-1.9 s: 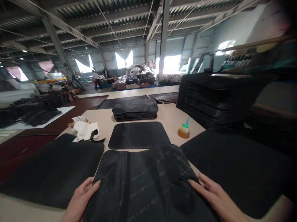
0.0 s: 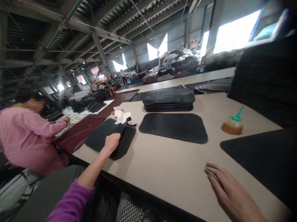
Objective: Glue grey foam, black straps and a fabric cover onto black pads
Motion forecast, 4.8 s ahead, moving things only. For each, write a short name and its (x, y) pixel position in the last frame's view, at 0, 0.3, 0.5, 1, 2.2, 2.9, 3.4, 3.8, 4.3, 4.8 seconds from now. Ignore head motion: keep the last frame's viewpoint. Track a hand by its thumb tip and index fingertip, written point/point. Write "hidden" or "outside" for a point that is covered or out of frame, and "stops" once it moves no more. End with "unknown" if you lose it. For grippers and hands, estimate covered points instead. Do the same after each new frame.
black pad: (107, 134) (131, 131) (158, 159) (172, 173) (167, 171) stops
glue bottle with green nozzle: (232, 126) (232, 126) (232, 126) (232, 126) (240, 129) (141, 160) (135, 165) (142, 147) (159, 141) (237, 160)
left hand: (120, 136)/(120, 139) (130, 122)/(131, 120) (121, 124)/(120, 119) (140, 157)/(138, 147) (172, 180)/(173, 161) (173, 193)/(168, 169) (173, 192)/(171, 170) (170, 188)/(167, 166) (170, 188)/(169, 167) (174, 190)/(174, 169)
right hand: (210, 178)/(206, 172) (202, 173)/(196, 166) (219, 169)/(205, 161) (219, 178)/(227, 166) (242, 128)/(241, 119) (139, 161)/(143, 151) (136, 170)/(134, 157) (142, 151)/(142, 141) (157, 143)/(159, 135) (227, 159)/(241, 152)

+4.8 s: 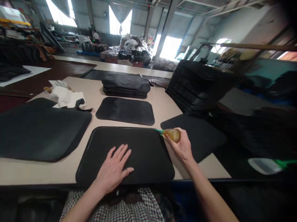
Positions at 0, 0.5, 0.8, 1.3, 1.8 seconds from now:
glue bottle with green nozzle: (172, 135) (192, 155) (210, 185) (173, 193) (115, 178)
left hand: (132, 169)/(133, 151) (132, 169)/(133, 152) (132, 169)/(133, 152) (122, 159)/(124, 144) (88, 152)/(94, 147)
right hand: (167, 135)/(174, 129) (187, 155)/(194, 148) (205, 186)/(211, 175) (171, 196)/(176, 182) (110, 183)/(115, 168)

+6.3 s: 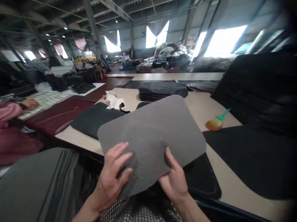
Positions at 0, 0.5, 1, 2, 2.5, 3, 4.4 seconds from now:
grey foam sheet: (151, 141) (184, 146) (171, 166) (165, 155) (164, 154) (165, 155) (164, 152)
left hand: (130, 170)/(132, 155) (134, 150)/(132, 144) (134, 146)/(129, 141) (130, 140)/(128, 139) (130, 141)/(127, 139) (132, 140)/(129, 132) (153, 160)/(149, 144)
right hand: (167, 147)/(159, 143) (219, 166)/(206, 160) (217, 168)/(216, 164) (200, 151)/(204, 155) (199, 150)/(206, 149) (190, 158)/(190, 150) (187, 156)/(190, 146)

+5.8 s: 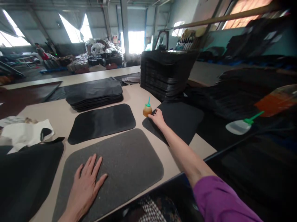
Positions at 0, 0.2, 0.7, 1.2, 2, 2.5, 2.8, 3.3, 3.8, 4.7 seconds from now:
glue bottle with green nozzle: (148, 110) (148, 109) (135, 115) (81, 163) (81, 190) (76, 195) (78, 171) (77, 154) (98, 142) (157, 127)
left hand: (104, 174)/(102, 157) (104, 172)/(103, 157) (105, 174)/(102, 157) (106, 191)/(101, 170) (105, 188)/(104, 170) unknown
right hand: (148, 115)/(154, 108) (143, 113)/(149, 106) (132, 119)/(130, 109) (65, 173)/(74, 155) (67, 205)/(74, 182) (61, 211)/(65, 188) (68, 183)/(69, 166) (70, 163)/(69, 150) (91, 148)/(92, 136) (152, 130)/(157, 122)

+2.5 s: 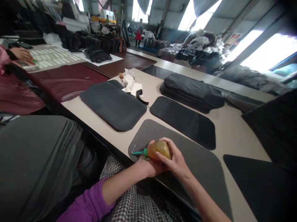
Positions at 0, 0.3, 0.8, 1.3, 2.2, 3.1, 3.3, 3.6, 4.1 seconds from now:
glue bottle with green nozzle: (158, 150) (163, 137) (165, 126) (184, 132) (274, 188) (166, 171) (174, 175) (219, 204) outside
right hand: (156, 152)/(159, 141) (160, 139)/(165, 130) (163, 128)/(167, 120) (183, 133)/(190, 126) (272, 186)/(290, 187) (166, 179)/(175, 166) (176, 183)/(183, 169) (220, 212)/(225, 194) outside

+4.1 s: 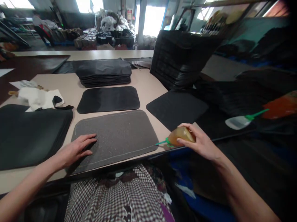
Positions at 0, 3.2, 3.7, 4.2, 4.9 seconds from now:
glue bottle with green nozzle: (181, 137) (150, 94) stops
black strap: (58, 102) (65, 100) (108, 151) (132, 166) (138, 172)
left hand: (93, 151)/(98, 141) (63, 97)/(63, 96) (93, 134)/(93, 131) (117, 153)/(121, 147) (133, 168)/(135, 164)

